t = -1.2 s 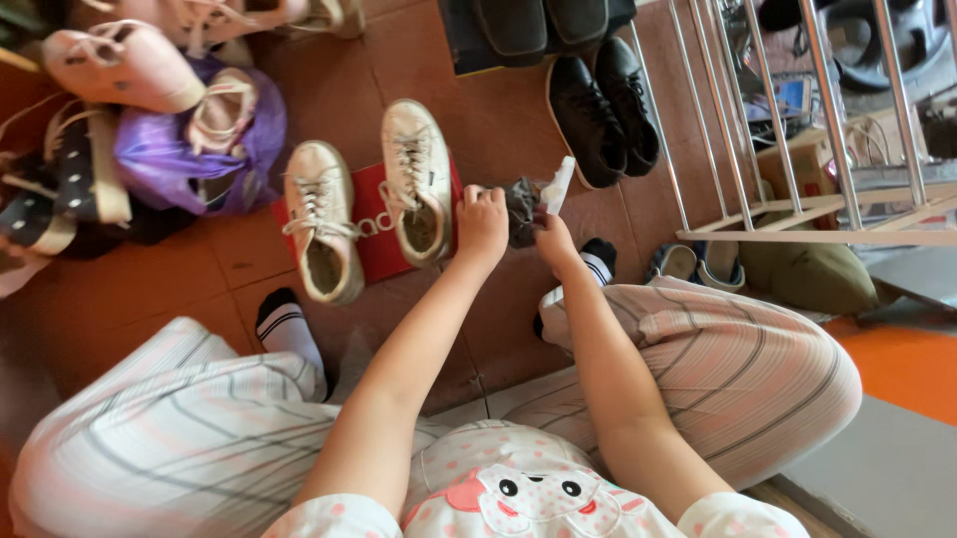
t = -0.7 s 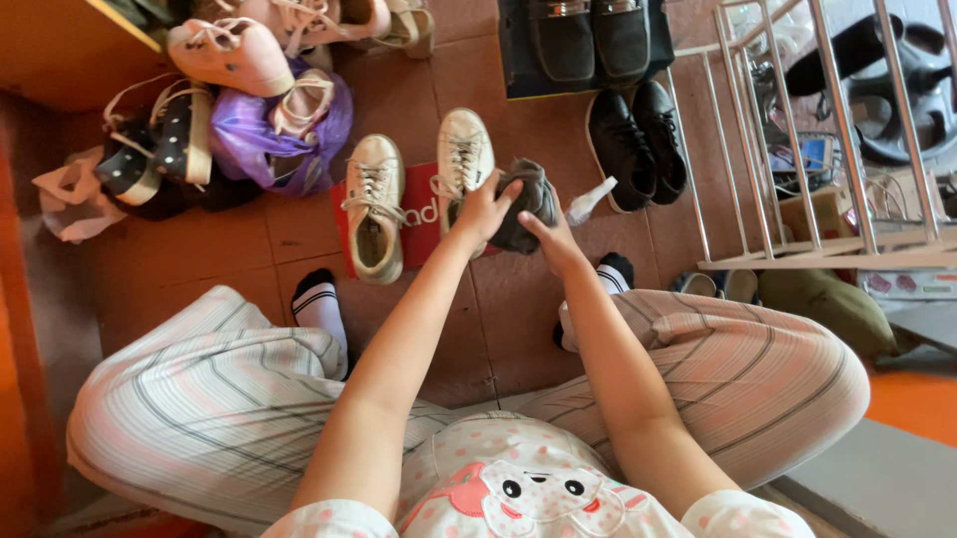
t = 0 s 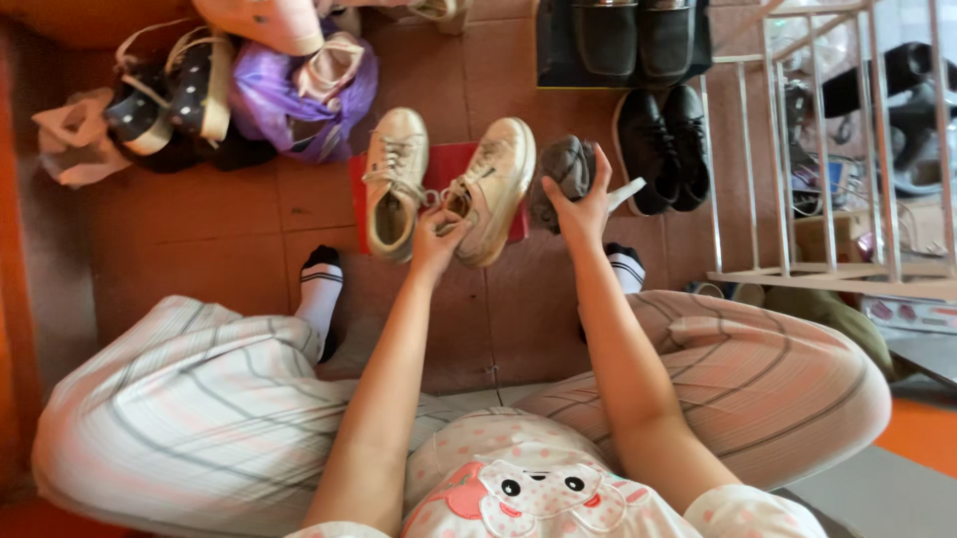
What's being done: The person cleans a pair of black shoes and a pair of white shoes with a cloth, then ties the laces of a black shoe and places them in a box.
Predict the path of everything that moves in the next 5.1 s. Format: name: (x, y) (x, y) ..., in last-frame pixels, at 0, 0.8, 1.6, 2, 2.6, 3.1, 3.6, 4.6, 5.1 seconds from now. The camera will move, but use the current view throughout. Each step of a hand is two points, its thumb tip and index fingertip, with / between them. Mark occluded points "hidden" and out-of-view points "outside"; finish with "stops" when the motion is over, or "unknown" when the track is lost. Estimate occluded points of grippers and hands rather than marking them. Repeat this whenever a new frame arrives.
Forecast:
dark grey cloth: (562, 179) (541, 155) (538, 171) (496, 236) (519, 197) (538, 182) (509, 239) (542, 184) (534, 189)
left hand: (471, 224)/(461, 224) (465, 234)/(451, 244) (463, 228)/(449, 237) (462, 224)/(449, 233) (464, 229)/(450, 234) (470, 229)/(453, 235) (465, 228)/(451, 231) (480, 214)/(467, 208) (484, 215)/(474, 218)
right hand: (547, 181)/(594, 147) (527, 166)/(540, 144) (520, 181)/(539, 163) (483, 262)/(493, 235) (500, 221)/(512, 197) (522, 199)/(537, 175) (493, 258)/(511, 233) (523, 190)/(543, 168) (522, 205)/(531, 178)

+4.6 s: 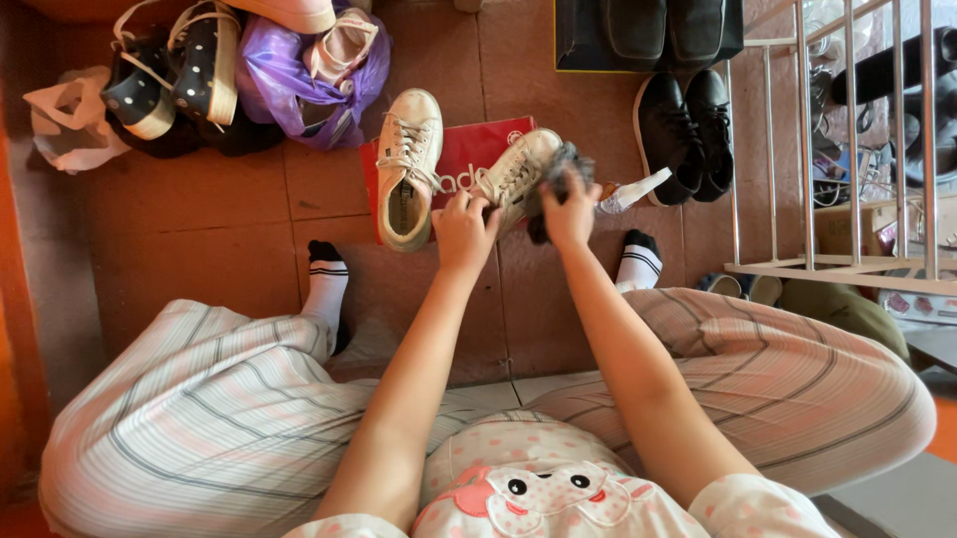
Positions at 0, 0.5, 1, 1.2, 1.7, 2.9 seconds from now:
dark grey cloth: (561, 179) (554, 184) (525, 219) (582, 180) (555, 195) (569, 159)
left hand: (498, 211)/(486, 204) (502, 211)/(493, 214) (498, 210)/(488, 214) (502, 218)/(493, 219) (501, 209)/(487, 205) (501, 200)/(491, 163)
right hand: (543, 186)/(564, 164) (541, 202)/(552, 174) (515, 237)/(525, 208) (563, 188)/(585, 167) (538, 211)/(557, 186) (564, 162)/(574, 154)

